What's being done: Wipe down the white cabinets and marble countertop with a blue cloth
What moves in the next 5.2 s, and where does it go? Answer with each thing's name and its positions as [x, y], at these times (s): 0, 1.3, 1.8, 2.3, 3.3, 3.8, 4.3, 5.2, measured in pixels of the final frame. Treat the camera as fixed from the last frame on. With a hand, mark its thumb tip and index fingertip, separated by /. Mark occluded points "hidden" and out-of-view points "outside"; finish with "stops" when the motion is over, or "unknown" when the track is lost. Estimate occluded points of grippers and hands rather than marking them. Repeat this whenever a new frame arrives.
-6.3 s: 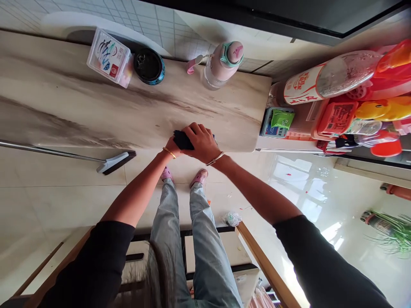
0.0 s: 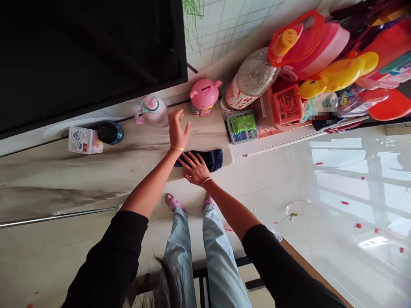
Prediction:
dark blue cloth: [202, 160] [189, 121] [156, 129] [184, 143] [175, 125] [171, 120] [173, 125] [171, 141]
pink water bottle with teal-rimmed lid: [155, 110] [101, 192] [92, 191] [92, 190] [95, 190] [96, 190] [96, 191] [92, 191]
left hand: [191, 121]/[182, 111] [123, 190]/[92, 198] [115, 183]/[91, 187] [113, 187]/[93, 184] unknown
right hand: [184, 173]/[178, 159] [173, 121]/[176, 108] [144, 137]/[143, 123] [179, 144]/[178, 131] [168, 133]/[171, 119] [162, 126]/[168, 111] [168, 131]/[171, 116] [168, 148]/[165, 135]

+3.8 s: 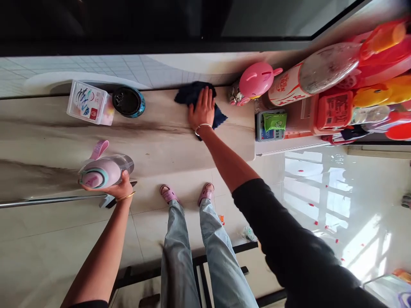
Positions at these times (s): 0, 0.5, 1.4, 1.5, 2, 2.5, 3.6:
dark blue cloth: [200, 103] [202, 109] [196, 127] [207, 114] [171, 114] [214, 150] [224, 147]
pink water bottle with teal-rimmed lid: [105, 172] [104, 173] [103, 173] [105, 172] hidden hidden [217, 83]
right hand: [189, 107]/[199, 91] [195, 115]/[202, 98] [192, 134]/[191, 119] [196, 119]/[199, 103] [158, 129]/[152, 112] [213, 159]/[209, 145] [222, 157]/[220, 142]

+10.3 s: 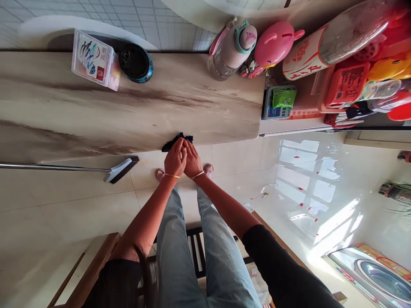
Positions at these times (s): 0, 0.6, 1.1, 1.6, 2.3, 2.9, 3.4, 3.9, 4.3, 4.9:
dark blue cloth: [178, 142] [180, 136] [178, 137] [193, 139] [214, 131] [216, 131] [237, 128] [183, 135] [245, 129] [205, 134]
left hand: [185, 150]/[185, 140] [175, 128]/[175, 130] [173, 130]/[173, 132] [192, 139]/[193, 140] [199, 128]/[200, 131] [204, 128]/[206, 132] [226, 126]/[226, 128] [174, 137]/[174, 139] [241, 128]/[240, 132] [199, 132]/[198, 135]
right hand: [181, 155]/[176, 144] [186, 126]/[183, 127] [180, 124]/[180, 127] [199, 138]/[199, 140] [199, 138]/[203, 127] [207, 143]/[206, 132] [221, 137]/[229, 126] [177, 149]/[174, 136] [236, 142]/[239, 131] [202, 144]/[198, 133]

